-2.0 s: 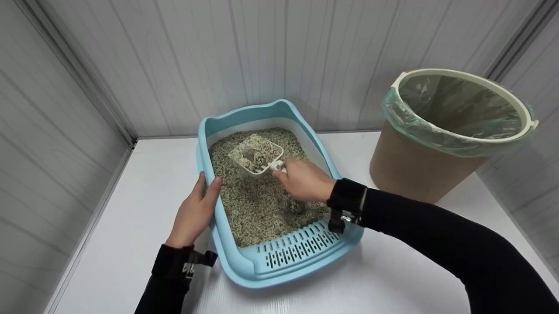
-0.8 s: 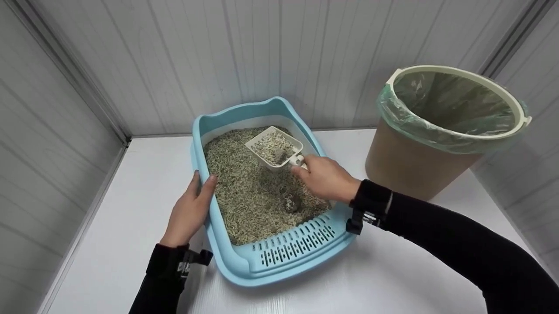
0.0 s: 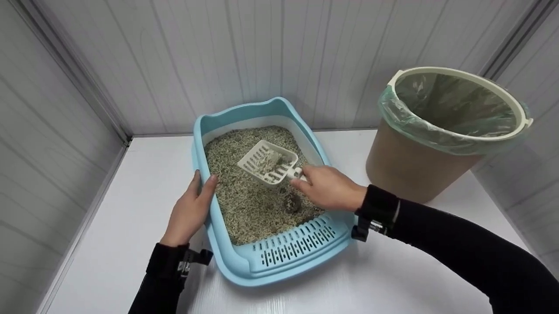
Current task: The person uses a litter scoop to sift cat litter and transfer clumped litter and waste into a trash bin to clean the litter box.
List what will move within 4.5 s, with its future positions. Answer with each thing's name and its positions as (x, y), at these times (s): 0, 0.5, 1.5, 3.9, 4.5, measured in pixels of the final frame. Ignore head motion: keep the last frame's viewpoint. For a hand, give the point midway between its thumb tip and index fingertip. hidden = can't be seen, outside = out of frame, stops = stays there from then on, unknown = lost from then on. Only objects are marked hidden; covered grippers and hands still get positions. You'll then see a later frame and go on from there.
white slotted litter scoop: (272, 165) (278, 157) (278, 167) (479, 96) (460, 61)
right hand: (294, 179) (297, 178) (303, 185) (526, 109) (502, 82)

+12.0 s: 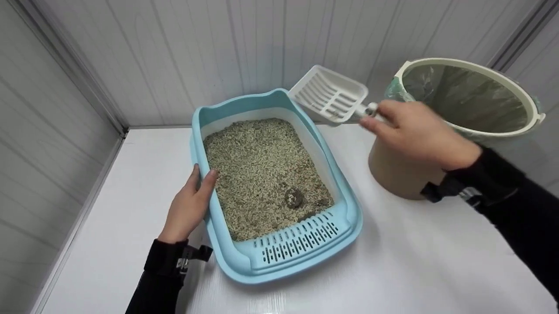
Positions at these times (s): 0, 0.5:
white slotted litter scoop: (333, 96) (469, 71)
right hand: (367, 123) (507, 94)

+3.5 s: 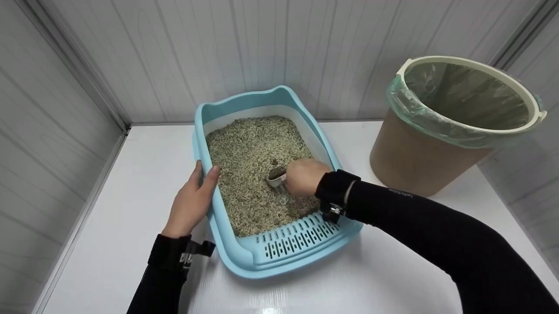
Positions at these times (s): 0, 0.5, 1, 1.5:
white slotted litter scoop: (277, 177) (268, 167) (267, 162) (260, 147)
large round dark litter clump: (276, 173) (267, 163) (266, 160) (259, 151)
right hand: (295, 183) (278, 172) (278, 170) (273, 163)

